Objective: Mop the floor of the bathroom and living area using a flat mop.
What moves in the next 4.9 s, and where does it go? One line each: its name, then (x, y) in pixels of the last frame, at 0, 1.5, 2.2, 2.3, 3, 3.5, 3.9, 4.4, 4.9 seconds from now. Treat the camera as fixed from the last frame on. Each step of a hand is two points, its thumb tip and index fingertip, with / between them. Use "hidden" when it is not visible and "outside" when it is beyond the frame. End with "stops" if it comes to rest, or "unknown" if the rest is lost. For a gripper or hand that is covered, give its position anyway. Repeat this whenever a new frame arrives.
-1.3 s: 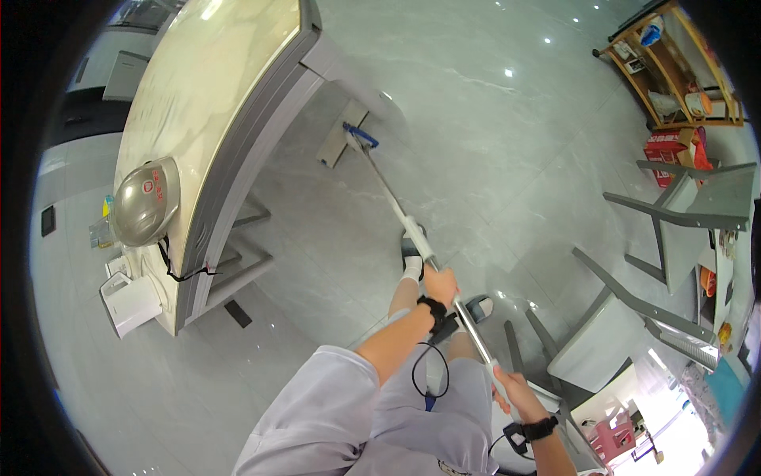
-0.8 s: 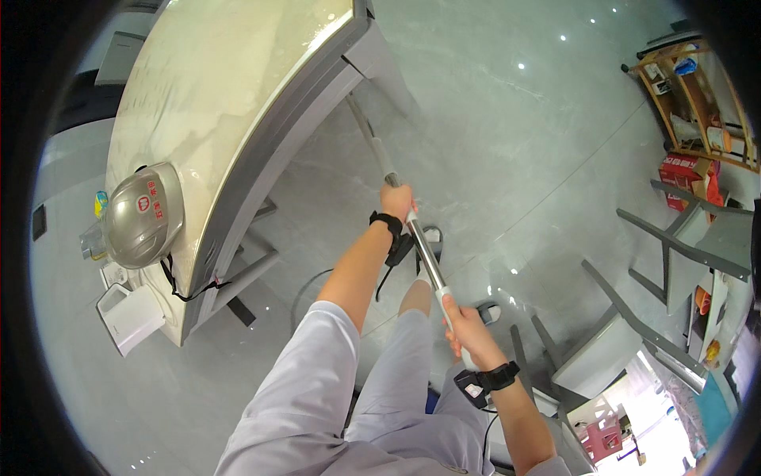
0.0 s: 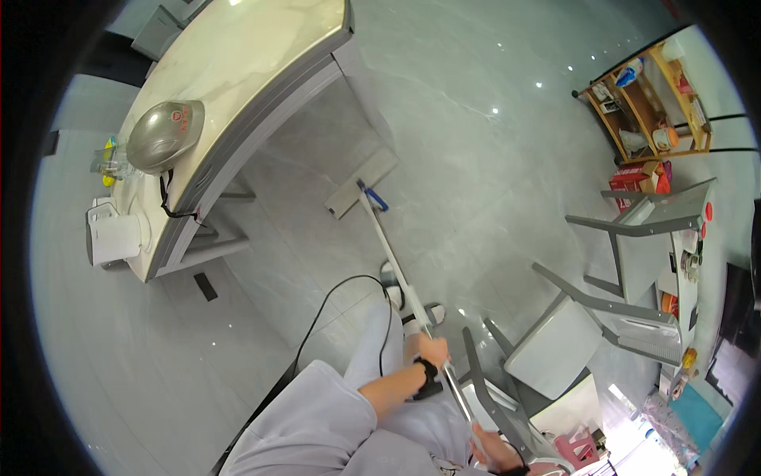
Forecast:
flat mop with metal pole: (401, 278) (464, 233) (460, 158) (446, 149) (557, 93) (526, 97) (451, 181) (455, 193) (538, 108)
left hand: (438, 336)/(431, 331) (503, 263)/(498, 262) (503, 173)/(500, 175) (486, 165)/(484, 168) (587, 80)/(585, 89) (554, 71)/(549, 79) (468, 152)/(469, 154) (474, 162)/(473, 172) (546, 79)/(545, 86)
right hand: (475, 424)/(473, 445) (589, 321)/(597, 343) (601, 169)/(624, 188) (583, 149)/(607, 168) (645, 53)/(656, 58) (617, 37)/(631, 37) (549, 94)/(568, 89) (549, 108)/(568, 103) (588, 31)/(597, 24)

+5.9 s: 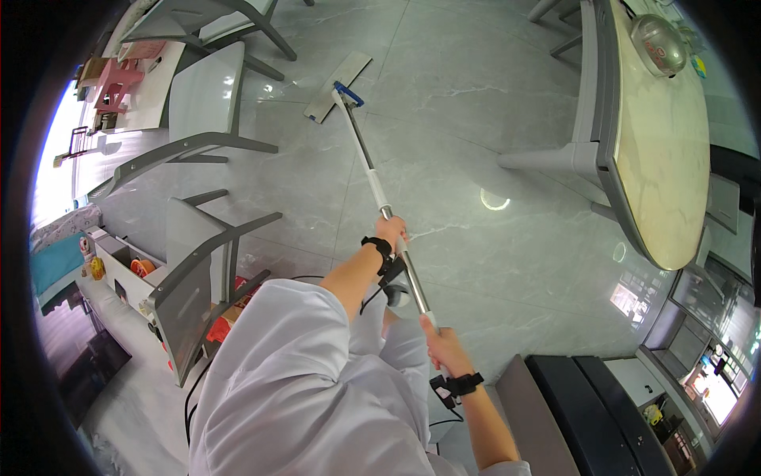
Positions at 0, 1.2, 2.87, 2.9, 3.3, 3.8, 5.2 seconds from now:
flat mop with metal pole: (376, 182) (463, 351) (462, 368) (462, 366) (431, 304) (418, 272) (481, 323)
left hand: (402, 222)/(400, 223) (485, 372)/(486, 375) (490, 381)/(490, 384) (488, 380)/(489, 383) (454, 323)/(453, 325) (426, 291)/(427, 294) (475, 331)/(474, 334)
right hand: (426, 320)/(433, 349) (514, 442)/(522, 450) (524, 446)/(533, 451) (523, 446)/(531, 451) (484, 412)/(487, 425) (457, 384)/(457, 401) (493, 415)/(486, 426)

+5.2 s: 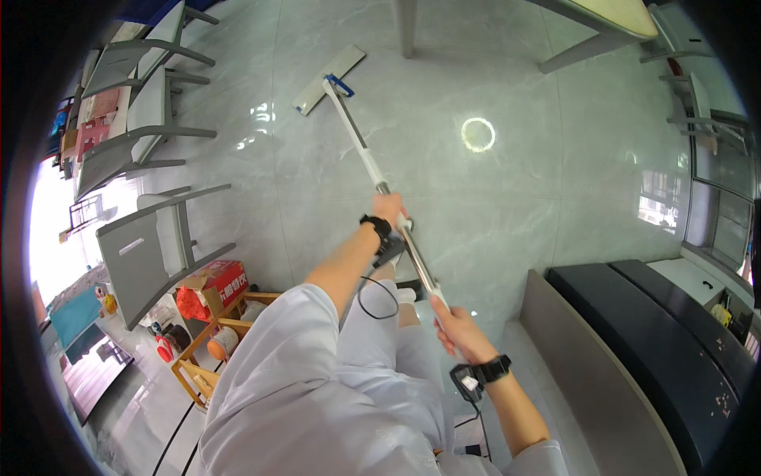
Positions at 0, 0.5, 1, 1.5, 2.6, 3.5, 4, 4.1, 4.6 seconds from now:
flat mop with metal pole: (369, 161) (367, 146) (457, 302) (490, 264) (509, 105) (467, 321) (518, 179) (518, 146) (504, 172)
left hand: (400, 198)/(401, 204) (391, 186)/(391, 191) (466, 336)/(462, 339) (485, 303)/(481, 301) (492, 147)/(488, 151) (464, 364)/(459, 363) (498, 217)/(495, 223) (498, 185)/(497, 190) (484, 213)/(481, 216)
right hand: (439, 301)/(442, 329) (431, 282)/(431, 310) (480, 425)/(477, 441) (493, 407)/(489, 424) (519, 231)/(513, 262) (464, 449)/(453, 461) (516, 321)/(505, 346) (520, 288)/(507, 312) (496, 319)/(484, 340)

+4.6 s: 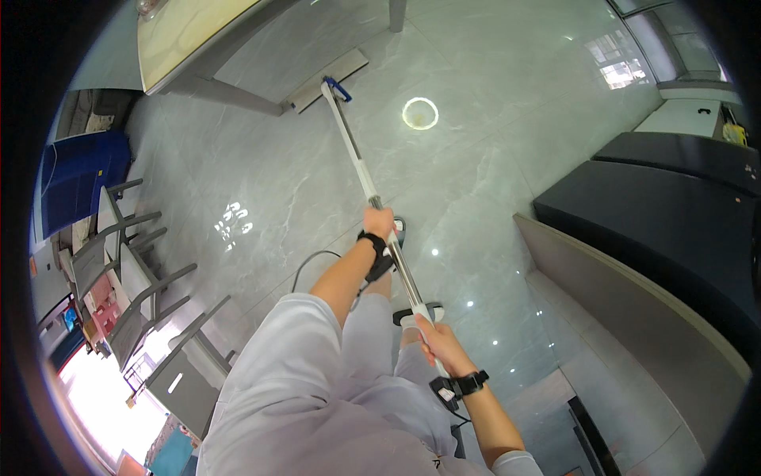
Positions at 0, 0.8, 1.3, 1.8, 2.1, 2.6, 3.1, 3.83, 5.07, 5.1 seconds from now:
flat mop with metal pole: (363, 173) (444, 344) (433, 237) (415, 153) (440, 203) (478, 358) (483, 375) (328, 262) (482, 380) (474, 377)
left hand: (388, 213)/(389, 217) (452, 373)/(450, 376) (431, 269)/(430, 274) (405, 183)/(404, 185) (435, 236)/(433, 239) (471, 386)/(466, 383) (489, 406)/(485, 405) (364, 279)/(366, 280) (501, 401)/(499, 402) (497, 396)/(496, 398)
right hand: (422, 318)/(424, 342) (461, 463)/(464, 474) (450, 393)/(452, 406) (443, 295)/(442, 320) (470, 348)/(461, 368) (482, 464)/(476, 475) outside (394, 389)/(404, 400) (516, 466)/(522, 473) (514, 462)/(521, 469)

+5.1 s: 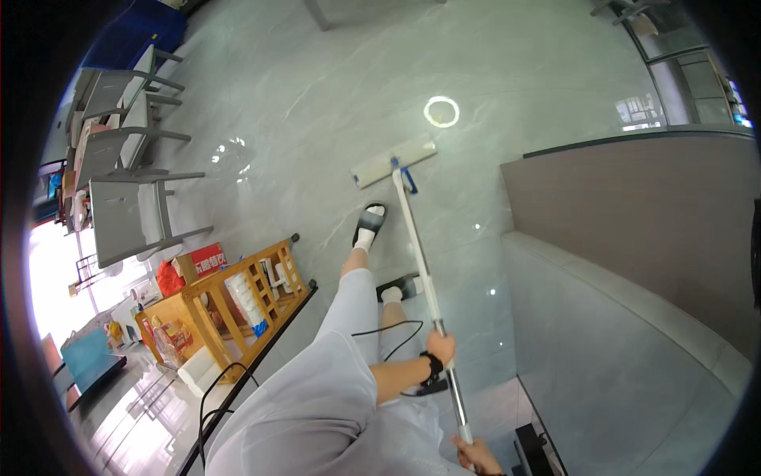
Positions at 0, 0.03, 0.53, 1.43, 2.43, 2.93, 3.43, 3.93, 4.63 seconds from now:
flat mop with metal pole: (429, 287) (420, 278) (357, 118) (441, 276) (289, 174) (254, 167) (383, 270) (413, 286) (257, 204)
left hand: (448, 336)/(445, 339) (445, 327)/(443, 330) (382, 156)/(381, 161) (453, 318)/(448, 319) (336, 200)/(337, 204) (297, 183)/(297, 186) (420, 297)/(419, 299) (450, 317)/(449, 318) (296, 217)/(299, 220)
right hand: (454, 437)/(462, 453) (453, 430)/(461, 446) (373, 246)/(382, 269) (462, 421)/(469, 433) (367, 304)/(379, 313) (309, 252)/(322, 259) (474, 390)/(488, 399) (490, 420)/(500, 428) (324, 293)/(338, 299)

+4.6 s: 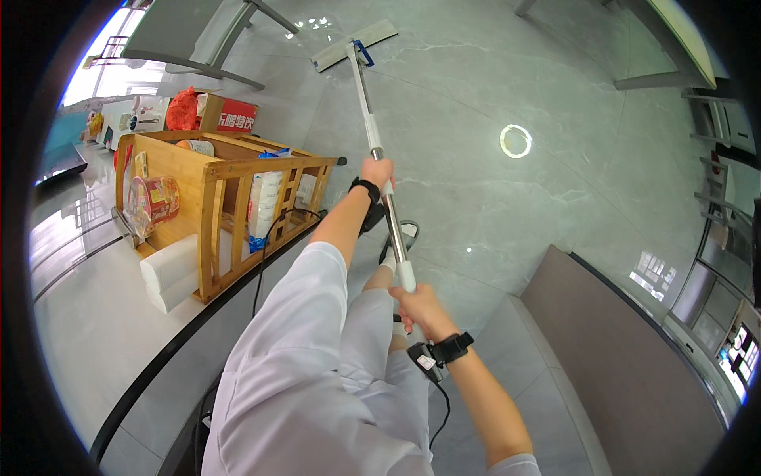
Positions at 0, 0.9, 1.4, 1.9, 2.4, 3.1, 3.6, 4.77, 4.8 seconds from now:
flat mop with metal pole: (371, 127) (432, 353) (410, 349) (399, 338) (419, 351) (494, 371) (488, 362) (510, 375) (503, 381)
left hand: (388, 167)/(387, 171) (441, 384)/(439, 386) (436, 382)/(434, 384) (429, 373)/(426, 375) (443, 363)/(442, 366) (490, 393)/(488, 397) (469, 387)/(465, 387) (486, 400)/(481, 401) (482, 398)/(477, 399)
right hand: (393, 290)/(402, 303) (434, 467)/(437, 472) outside (448, 468)/(455, 474) (463, 447)/(469, 443) (469, 467)/(464, 471) (448, 459)/(435, 462) (476, 472)/outside (470, 471)/outside

